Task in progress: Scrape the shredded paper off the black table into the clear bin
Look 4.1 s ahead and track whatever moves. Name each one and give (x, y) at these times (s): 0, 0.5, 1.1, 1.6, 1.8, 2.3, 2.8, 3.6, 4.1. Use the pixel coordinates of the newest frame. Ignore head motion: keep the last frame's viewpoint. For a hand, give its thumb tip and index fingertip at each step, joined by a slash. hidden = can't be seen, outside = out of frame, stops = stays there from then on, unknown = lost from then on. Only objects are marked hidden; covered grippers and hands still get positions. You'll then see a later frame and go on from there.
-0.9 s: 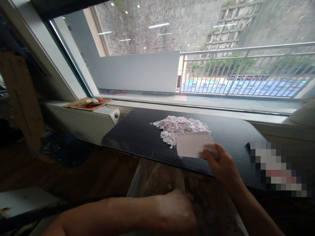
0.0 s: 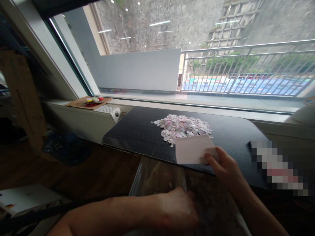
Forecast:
white plastic scraper: (195, 150) (214, 142) (204, 148) (209, 150) (219, 140) (217, 141) (226, 146) (220, 147) (209, 148)
left hand: (183, 221)/(180, 224) (186, 231)/(184, 233) (189, 228)/(184, 231) (192, 230)/(188, 230) (188, 226)/(182, 228) (181, 220)/(178, 220) (185, 222)/(178, 222) (183, 223)/(179, 223) (184, 224)/(181, 224)
right hand: (206, 153)/(206, 152) (223, 149)/(224, 149) (213, 154)/(214, 154) (220, 156)/(220, 156) (226, 148)/(227, 147) (227, 147)/(226, 143) (238, 154)/(237, 151) (230, 157)/(230, 155) (220, 157)/(220, 155)

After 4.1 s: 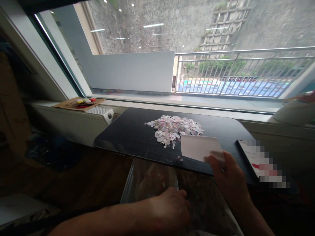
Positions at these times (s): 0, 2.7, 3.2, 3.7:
white plastic scraper: (200, 148) (185, 161) (201, 140) (203, 145)
clear plastic bin: (151, 186) (165, 190) (151, 187) (148, 187)
left hand: (177, 225)/(174, 225) outside (179, 227)/(173, 228) (173, 221)/(170, 223)
right hand: (210, 156)/(211, 154) (200, 170)/(200, 168) (210, 147)/(210, 144) (212, 150)/(212, 149)

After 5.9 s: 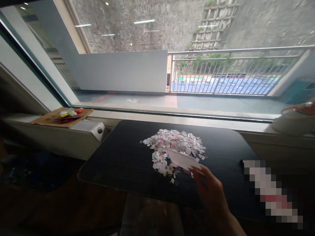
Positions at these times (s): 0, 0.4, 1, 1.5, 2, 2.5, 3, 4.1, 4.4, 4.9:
white plastic scraper: (184, 161) (195, 164) (193, 172) (199, 184) (198, 187) (198, 188) (200, 187) (208, 171) (202, 179) (202, 183)
clear plastic bin: hidden hidden (167, 228) (165, 231) (164, 231) (160, 234) (159, 234) (152, 225) (165, 224) (162, 220)
right hand: (194, 171)/(191, 167) (204, 175)/(202, 172) (205, 182)/(203, 180) (211, 191)/(208, 190) (209, 194)/(207, 193) (210, 194)/(208, 193) (212, 197)/(210, 195) (217, 185)/(216, 181) (213, 189)/(213, 188) (213, 193)/(212, 191)

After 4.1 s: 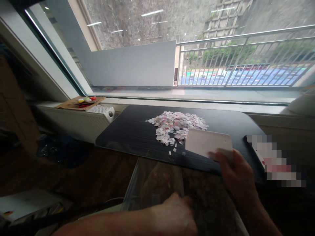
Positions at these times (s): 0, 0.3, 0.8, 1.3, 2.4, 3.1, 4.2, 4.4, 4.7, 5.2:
white plastic scraper: (208, 144) (202, 150) (201, 153) (200, 149) (193, 146) (191, 144) (195, 141) (199, 148) (204, 150) (211, 149)
clear plastic bin: (154, 188) (166, 188) (164, 187) (163, 188) (142, 187) stops
left hand: (186, 235)/(179, 234) (196, 233)/(191, 234) (197, 227)/(194, 227) (200, 231)/(201, 228) (170, 221)/(167, 222) (171, 219)/(167, 222) (171, 221)/(167, 224) (172, 221)/(168, 223) (170, 223)/(166, 223) (173, 224)/(169, 226)
right hand: (216, 154)/(216, 153) (211, 156)/(211, 158) (211, 160)/(210, 161) (209, 156)/(209, 158) (204, 150)/(204, 152) (204, 148)/(206, 151) (208, 148)/(207, 148) (210, 152)/(210, 154) (216, 155)/(217, 156) (226, 155)/(225, 155)

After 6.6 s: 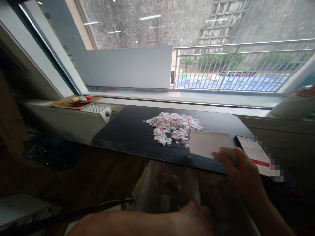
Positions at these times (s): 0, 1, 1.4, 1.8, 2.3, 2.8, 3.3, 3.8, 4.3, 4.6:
white plastic scraper: (211, 145) (206, 153) (207, 138) (209, 140) (213, 149) (209, 151) (213, 141) (202, 142) (202, 148) (201, 150)
clear plastic bin: (170, 193) (169, 188) (161, 189) (150, 185) (145, 184) (145, 183) (150, 186) (163, 186) stops
left hand: outside (201, 232)/(194, 233) (189, 229)/(186, 234) (176, 218)/(172, 219) (169, 222)/(166, 218) (169, 220)/(167, 218) (180, 222)/(174, 223) (194, 227)/(187, 227) (196, 228)/(189, 228) (196, 229)/(190, 229)
right hand: (219, 152)/(219, 152) (217, 160)/(217, 161) (216, 144)/(217, 145) (220, 147)/(220, 148) (226, 155)/(224, 157) (220, 153)/(216, 154) (222, 147)/(222, 149) (211, 148)/(213, 151) (212, 153)/(212, 155) (211, 155)/(210, 156)

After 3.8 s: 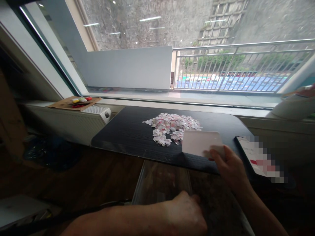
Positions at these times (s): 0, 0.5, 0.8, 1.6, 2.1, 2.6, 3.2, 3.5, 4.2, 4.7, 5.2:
white plastic scraper: (202, 144) (202, 149) (201, 151) (195, 146) (190, 148) (189, 146) (200, 149) (205, 148) (196, 134) (194, 141) (196, 149)
clear plastic bin: (163, 187) (164, 188) (164, 187) (163, 188) (162, 188) (163, 188) (161, 188) (146, 188) (147, 184) (149, 186) (162, 188)
left hand: (194, 230)/(187, 230) (196, 231)/(189, 231) (196, 232)/(190, 232) (193, 229)/(189, 230) (197, 230)/(193, 229) (195, 231)/(190, 231) (189, 230)/(182, 232) (175, 227)/(168, 227) (173, 219)/(167, 219) (176, 222)/(170, 224) (194, 229)/(188, 231)
right hand: (211, 149)/(213, 152) (212, 155)/(212, 156) (211, 156)/(211, 157) (205, 150)/(205, 150) (198, 152)/(198, 151) (196, 150)/(195, 150) (210, 154)/(209, 154) (214, 154)/(213, 155) (204, 140)/(204, 139) (203, 145)/(202, 145) (205, 152)/(204, 152)

